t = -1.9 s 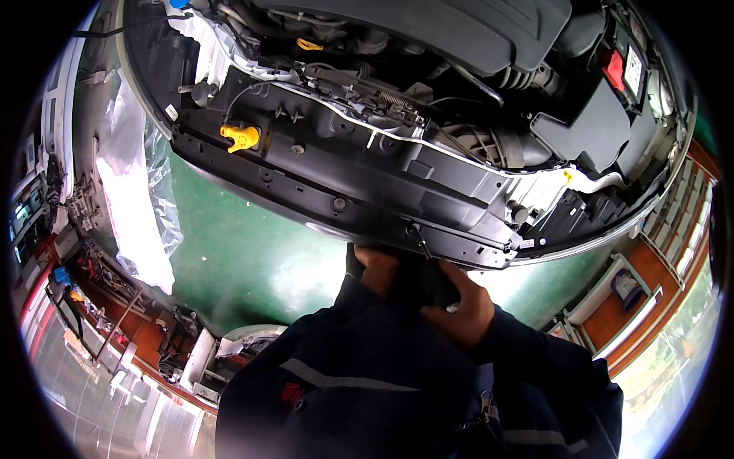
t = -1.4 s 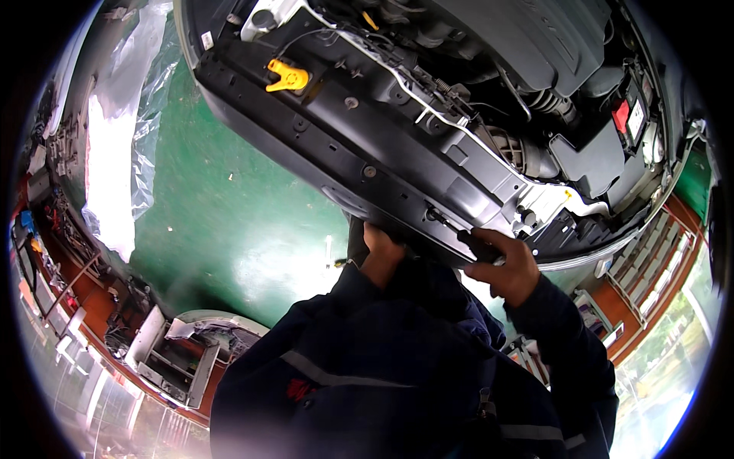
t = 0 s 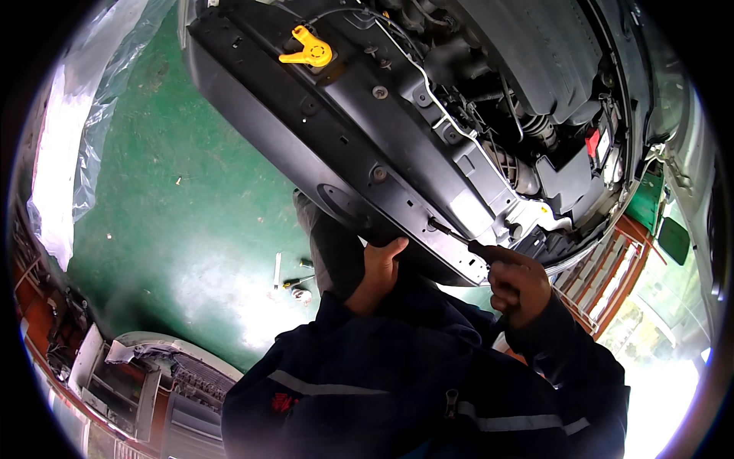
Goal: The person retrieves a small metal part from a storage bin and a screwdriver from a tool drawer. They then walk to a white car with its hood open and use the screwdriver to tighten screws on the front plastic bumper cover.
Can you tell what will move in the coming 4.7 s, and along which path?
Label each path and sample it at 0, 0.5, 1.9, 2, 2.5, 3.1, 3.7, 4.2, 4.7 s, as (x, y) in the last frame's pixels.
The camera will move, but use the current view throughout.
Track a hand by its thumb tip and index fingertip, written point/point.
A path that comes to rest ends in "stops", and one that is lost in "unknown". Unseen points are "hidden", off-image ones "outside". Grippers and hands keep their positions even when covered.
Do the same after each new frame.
left hand: (403, 241)/(403, 229) (405, 237)/(404, 215) stops
right hand: (485, 285)/(483, 255) (486, 275)/(483, 262) (512, 275)/(516, 249) (513, 278)/(518, 252) (521, 273)/(519, 247) (507, 288)/(510, 259) (506, 281)/(517, 242) (500, 270)/(510, 258) (508, 273)/(516, 252)

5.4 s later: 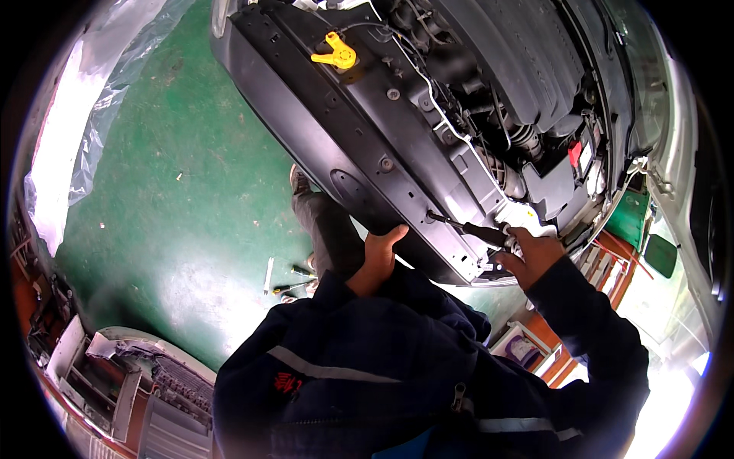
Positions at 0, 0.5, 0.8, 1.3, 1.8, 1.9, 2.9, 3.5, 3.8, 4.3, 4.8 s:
black-handled screwdriver with ratchet attachment: (477, 232) (477, 229) (476, 231) (475, 232) (472, 237) (471, 238) (467, 243) (474, 234) (476, 236) (480, 234) (473, 234)
right hand: (503, 259)/(515, 232) (494, 252)/(500, 242) (498, 258)/(509, 234) (493, 261)/(503, 239) (501, 270)/(499, 237) (503, 264)/(491, 235) (491, 271)/(480, 235) (472, 255)/(473, 237) (472, 257)/(472, 242) (486, 245)/(481, 245) (480, 264)/(476, 227)

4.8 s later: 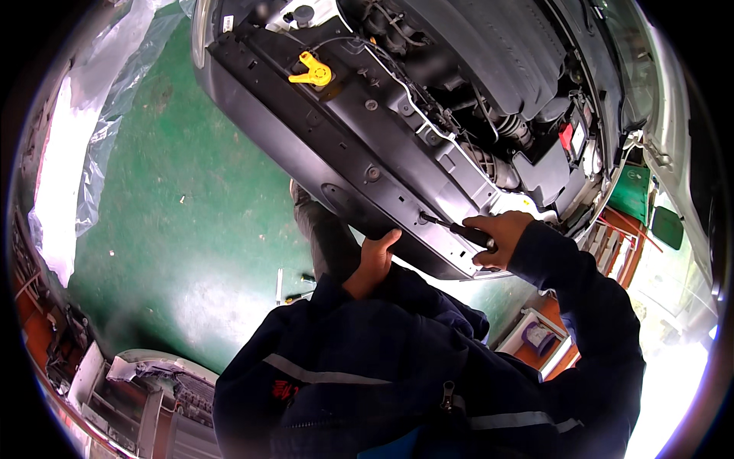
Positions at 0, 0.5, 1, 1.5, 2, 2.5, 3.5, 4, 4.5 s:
black-handled screwdriver with ratchet attachment: (464, 232) (461, 238) (466, 237) (456, 236) (452, 275) (466, 293) (469, 315) (450, 324) (465, 334)
small metal screw: (422, 217) (421, 217) (419, 220) (401, 224) stops
small metal screw: hidden hidden hidden hidden hidden (406, 132) (434, 219) (418, 236) (450, 263)
left hand: (400, 239)/(399, 223) (398, 236)/(398, 222) (398, 242)/(398, 228) (379, 222)/(375, 210) (367, 121)/(375, 106) (394, 127)/(407, 124) (428, 209)/(436, 210) (416, 226)/(416, 235) (451, 256)/(447, 262)
right hand: (474, 261)/(467, 224) (464, 269)/(465, 230) (464, 259)/(472, 228) (457, 255)/(467, 229) (446, 302)/(464, 275) (459, 329)/(476, 298) (464, 345)/(474, 317) (436, 352)/(458, 327) (451, 353)/(473, 336)

